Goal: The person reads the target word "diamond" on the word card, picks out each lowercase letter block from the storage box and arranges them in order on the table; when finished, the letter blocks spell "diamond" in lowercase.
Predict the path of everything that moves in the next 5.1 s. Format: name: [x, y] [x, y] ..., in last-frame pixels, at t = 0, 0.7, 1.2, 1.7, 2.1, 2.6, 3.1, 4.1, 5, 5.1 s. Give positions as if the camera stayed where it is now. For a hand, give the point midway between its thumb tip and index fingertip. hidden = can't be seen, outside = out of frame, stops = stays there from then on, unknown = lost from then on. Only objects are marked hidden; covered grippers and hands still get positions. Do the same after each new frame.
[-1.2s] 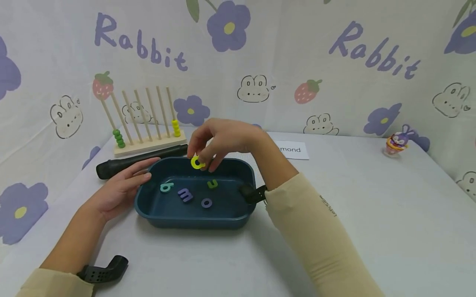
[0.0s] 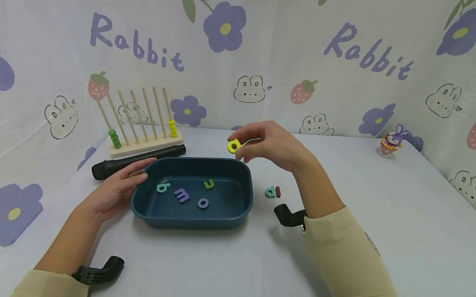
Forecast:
yellow letter a block: [234, 146] [259, 163] [283, 175] [287, 179] [285, 186] [287, 192] stops
right hand: [238, 148] [262, 166] [284, 176] [289, 180] [288, 185] [289, 190] [288, 190] [286, 175] [258, 155] [253, 154]

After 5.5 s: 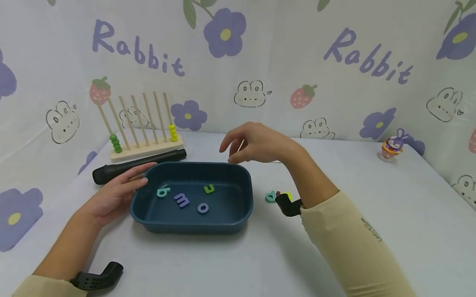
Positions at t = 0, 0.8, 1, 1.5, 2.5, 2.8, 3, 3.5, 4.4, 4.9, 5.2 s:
purple letter m block: [181, 200] [181, 200] [181, 200] [181, 200] [181, 199] [183, 199] [183, 195] [180, 190] [192, 165] [196, 154] [206, 158]
right hand: [231, 156] [198, 165] [193, 170] [188, 181] [190, 197] [192, 196] [192, 193] [188, 186] [192, 164] [204, 154] [213, 156]

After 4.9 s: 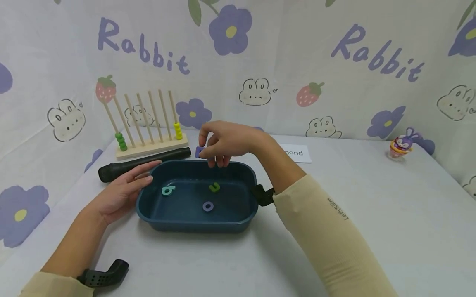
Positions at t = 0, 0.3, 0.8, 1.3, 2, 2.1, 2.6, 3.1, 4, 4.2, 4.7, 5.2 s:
purple letter m block: [201, 153] [211, 157] [227, 156] [242, 161] [258, 161] [261, 161] [279, 166] [298, 173] [307, 194] [306, 196] stops
right hand: [208, 153] [218, 155] [234, 154] [246, 158] [261, 161] [264, 163] [282, 168] [298, 174] [307, 192] stops

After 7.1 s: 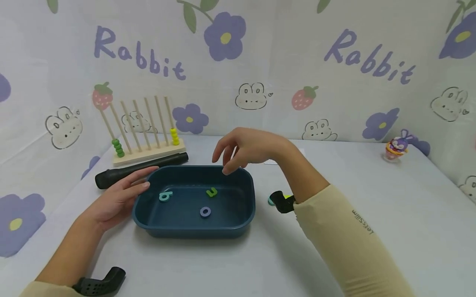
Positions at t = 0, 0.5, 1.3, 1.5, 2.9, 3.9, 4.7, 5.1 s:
purple letter o block: [205, 212] [205, 212] [205, 212] [205, 212] [191, 190] [206, 167] [233, 152] [258, 155]
right hand: [225, 166] [204, 175] [205, 199] [210, 204] [197, 190] [214, 170] [236, 155] [259, 158]

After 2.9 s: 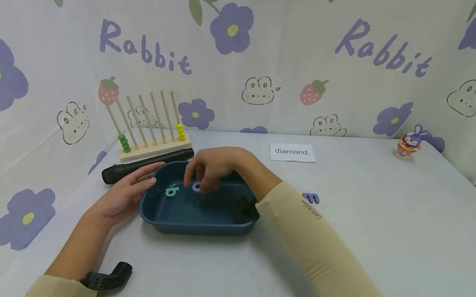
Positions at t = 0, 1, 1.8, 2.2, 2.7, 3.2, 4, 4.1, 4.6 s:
purple letter o block: [197, 186] [212, 164] [240, 148] [265, 152] [297, 159] [321, 176] [327, 193] [327, 195] [326, 198]
right hand: [203, 187] [220, 166] [243, 151] [266, 155] [297, 163] [318, 177] [322, 191] [322, 192] [322, 196]

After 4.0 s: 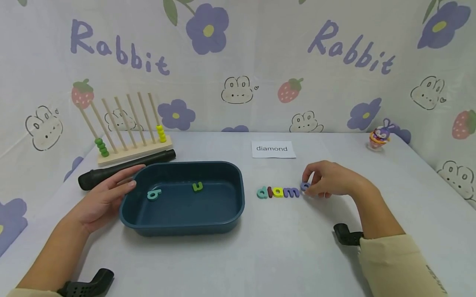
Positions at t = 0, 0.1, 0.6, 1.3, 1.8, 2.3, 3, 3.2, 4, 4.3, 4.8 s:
right hand: [301, 185] [301, 186] [301, 190] [300, 189] [296, 168] [272, 153] [227, 146] [216, 147] [197, 167] [198, 174] [202, 183]

